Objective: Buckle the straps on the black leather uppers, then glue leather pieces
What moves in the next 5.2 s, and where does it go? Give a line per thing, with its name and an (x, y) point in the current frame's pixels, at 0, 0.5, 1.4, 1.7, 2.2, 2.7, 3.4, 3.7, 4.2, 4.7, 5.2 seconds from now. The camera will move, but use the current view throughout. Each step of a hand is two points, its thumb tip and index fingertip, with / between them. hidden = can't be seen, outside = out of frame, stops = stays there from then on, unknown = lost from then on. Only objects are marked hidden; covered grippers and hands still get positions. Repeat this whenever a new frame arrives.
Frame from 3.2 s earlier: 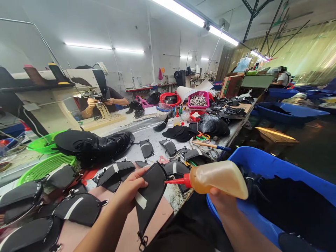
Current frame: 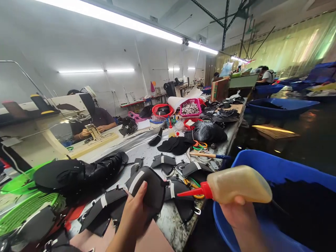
glue squeeze bottle with red nozzle: (235, 186) (230, 196) (229, 201) (231, 204) (221, 219) (238, 205) (224, 194) (225, 193) (226, 199) (225, 205) (229, 205)
black leather piece with gray stripe: (148, 189) (149, 217) (144, 218) (143, 217) (142, 217) (146, 226) outside outside outside outside (145, 251)
left hand: (144, 185)/(141, 181) (145, 203)/(143, 189) (142, 202)/(140, 191) (140, 200)/(142, 188) (140, 199)/(144, 190) (149, 221)/(154, 200) outside/(166, 220) outside/(164, 216) outside/(160, 212) (141, 245)/(159, 202) (140, 237)/(158, 196)
right hand: (235, 195)/(231, 177) (225, 212)/(223, 191) (222, 215)/(218, 194) (222, 219)/(219, 198) (224, 239)/(210, 206) (241, 224)/(230, 196) (219, 205)/(219, 185) (222, 204)/(220, 183) (222, 206)/(219, 189) (224, 214)/(220, 197) (225, 216)/(223, 198)

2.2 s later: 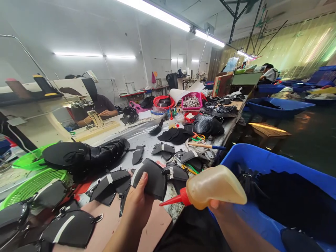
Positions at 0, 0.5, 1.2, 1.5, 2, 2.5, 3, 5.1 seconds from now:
glue squeeze bottle with red nozzle: (212, 188) (228, 173) (217, 169) (218, 169) (218, 173) (217, 176) (220, 178) (219, 173)
black leather piece with gray stripe: (151, 178) (154, 186) (155, 212) (155, 211) (155, 207) (155, 203) (154, 199) hidden
left hand: (146, 172)/(148, 166) (152, 189)/(156, 176) (148, 214)/(167, 188) (148, 213)/(166, 186) (146, 209)/(162, 182) (147, 203)/(161, 176) (146, 199)/(160, 172) (83, 210)/(81, 203)
right hand: (213, 200)/(204, 180) (228, 185)/(222, 169) (212, 178)/(214, 164) (214, 177)/(214, 162) (214, 178)/(213, 166) (215, 181)/(213, 171) (216, 185)/(216, 172) (221, 170)/(214, 166)

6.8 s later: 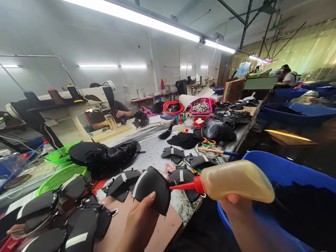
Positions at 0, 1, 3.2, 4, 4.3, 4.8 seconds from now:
glue squeeze bottle with red nozzle: (234, 182) (228, 184) (205, 233) hidden hidden (230, 173)
left hand: (154, 191)/(153, 175) (158, 198)/(158, 187) (161, 189)/(161, 191) (161, 193)/(158, 211) (158, 192)/(153, 183) (157, 185)/(157, 179)
right hand: (228, 197)/(226, 177) (217, 197)/(221, 172) (207, 234)/(209, 213) unknown

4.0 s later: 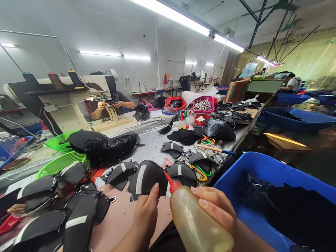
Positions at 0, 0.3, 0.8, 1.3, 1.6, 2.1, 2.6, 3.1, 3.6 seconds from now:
glue squeeze bottle with red nozzle: hidden hidden (231, 168) (235, 139) (215, 156) (214, 160) (218, 164) (222, 173) (222, 182)
black leather piece with gray stripe: (149, 178) (150, 178) (157, 183) (167, 192) (163, 200) (161, 201) (160, 196) (159, 192) (159, 192)
left hand: (161, 183)/(157, 199) (158, 181)/(153, 174) (157, 175)/(157, 169) (171, 183)/(173, 175) (166, 192)/(171, 181) (163, 192)/(170, 180) (164, 187)/(166, 175) (164, 179)/(163, 170) (165, 180)/(164, 171)

